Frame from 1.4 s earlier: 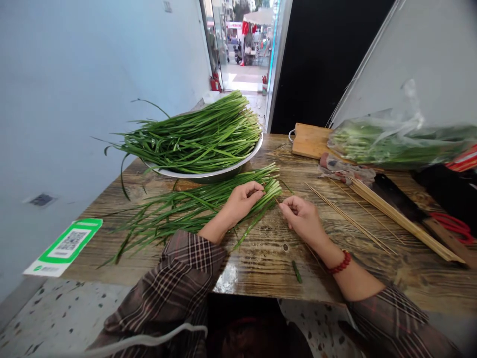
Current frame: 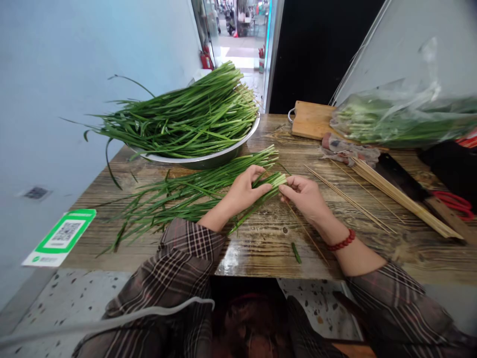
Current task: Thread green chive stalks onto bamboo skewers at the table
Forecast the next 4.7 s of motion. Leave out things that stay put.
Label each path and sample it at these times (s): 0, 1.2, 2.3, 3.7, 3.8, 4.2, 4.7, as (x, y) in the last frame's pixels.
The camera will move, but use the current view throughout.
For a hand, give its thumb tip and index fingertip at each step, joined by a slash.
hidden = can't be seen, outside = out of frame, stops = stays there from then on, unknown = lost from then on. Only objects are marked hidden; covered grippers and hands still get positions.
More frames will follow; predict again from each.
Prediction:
thin bamboo skewer: (308, 235) (336, 247) (296, 256) (296, 256) (296, 256) (302, 248) (312, 238)
small aligned bunch of green chives: (257, 201) (278, 228) (245, 210) (252, 206) (250, 207) (246, 207) (248, 202)
left hand: (272, 186)/(269, 178) (272, 188)/(267, 187) (273, 194)/(273, 203) (265, 176)/(262, 182) (264, 176)/(261, 181) (256, 171)/(256, 177) (259, 173)/(255, 180)
right hand: (278, 187)/(280, 190) (317, 224)/(316, 227) (291, 149)/(295, 153) (287, 187)/(284, 182) (283, 204)/(281, 192) (281, 208)/(279, 198) (269, 191)/(267, 185)

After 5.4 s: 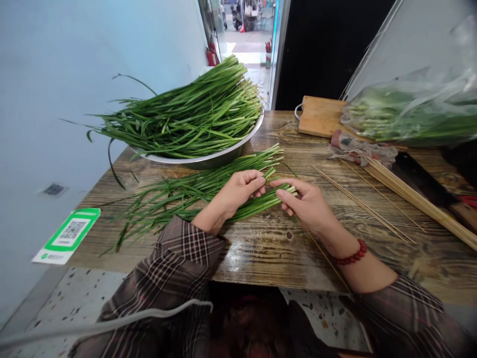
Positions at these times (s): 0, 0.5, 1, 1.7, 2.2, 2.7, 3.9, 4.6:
thin bamboo skewer: (320, 250) (315, 246) (315, 247) (311, 248) (314, 245) stops
small aligned bunch of green chives: (256, 206) (253, 205) (252, 207) (247, 210) (247, 206) (242, 200) stops
left hand: (269, 180)/(265, 190) (270, 182)/(267, 191) (270, 185)/(268, 192) (272, 190)/(268, 198) (274, 186)/(274, 191) (260, 170)/(266, 184) (257, 176)/(254, 174) (255, 178)/(259, 179)
right hand: (275, 193)/(270, 186) (273, 194)/(271, 187) (273, 194)/(272, 188) (271, 193)/(273, 182) (276, 187)/(273, 176) (272, 196)/(273, 203) stops

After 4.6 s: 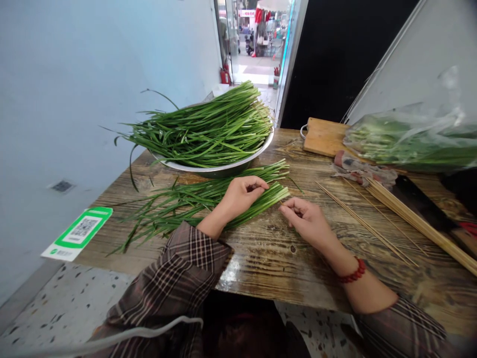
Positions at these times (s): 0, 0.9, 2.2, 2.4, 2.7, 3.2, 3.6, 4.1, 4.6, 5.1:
left hand: (265, 190)/(268, 191) (274, 188)/(267, 204) (258, 185)/(261, 187) (258, 185)/(260, 188) (267, 177)/(265, 178) (265, 184)/(262, 175) (265, 185)/(264, 183) (270, 192)/(270, 192) (271, 194)/(275, 197) (265, 190)/(270, 186)

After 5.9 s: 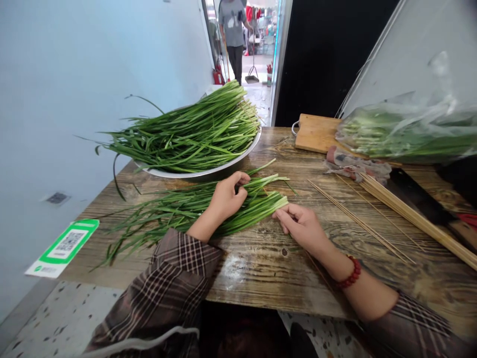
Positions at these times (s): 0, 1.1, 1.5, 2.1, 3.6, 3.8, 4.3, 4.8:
small aligned bunch of green chives: (250, 216) (249, 216) (249, 216) (249, 216) (251, 216) (250, 216) (239, 210) (228, 217)
left hand: (243, 190)/(251, 183) (256, 189)/(258, 187) (256, 190)/(259, 187) (256, 190)/(260, 187) (259, 192)/(262, 192) (263, 196)/(267, 197) (266, 198)/(271, 193) (265, 212)/(267, 200)

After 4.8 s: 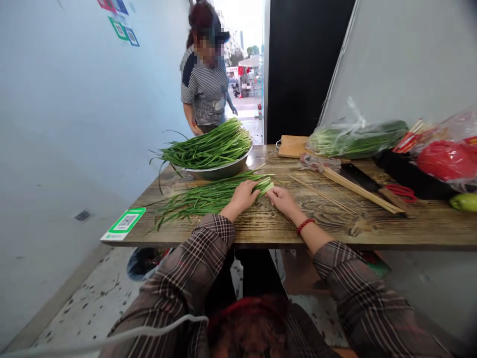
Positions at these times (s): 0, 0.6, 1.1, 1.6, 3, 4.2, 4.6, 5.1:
thin bamboo skewer: (291, 225) (289, 223) (289, 223) (290, 222) (280, 213) stops
small aligned bunch of green chives: (235, 196) (233, 198) (232, 199) (233, 199) (247, 198) stops
left hand: (259, 191)/(260, 185) (260, 195)/(260, 183) (261, 195)/(260, 184) (259, 189)/(259, 181) (258, 181)/(259, 179) stops
right hand: (268, 192)/(268, 199) (268, 191)/(268, 198) (268, 191)/(269, 198) (267, 190)/(268, 197) (265, 181)/(266, 187) (264, 181)/(262, 183) stops

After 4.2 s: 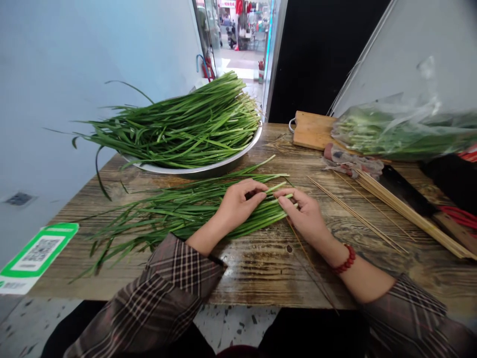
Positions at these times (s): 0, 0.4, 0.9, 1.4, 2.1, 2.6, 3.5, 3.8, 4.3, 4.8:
left hand: (266, 194)/(270, 193) (264, 193)/(271, 192) (265, 194)/(271, 193) (265, 195)/(272, 193) (265, 196)/(273, 195) (268, 202)/(276, 204) (256, 192)/(257, 196) (256, 187)/(260, 187) (266, 194)/(270, 193) (267, 195)/(270, 194)

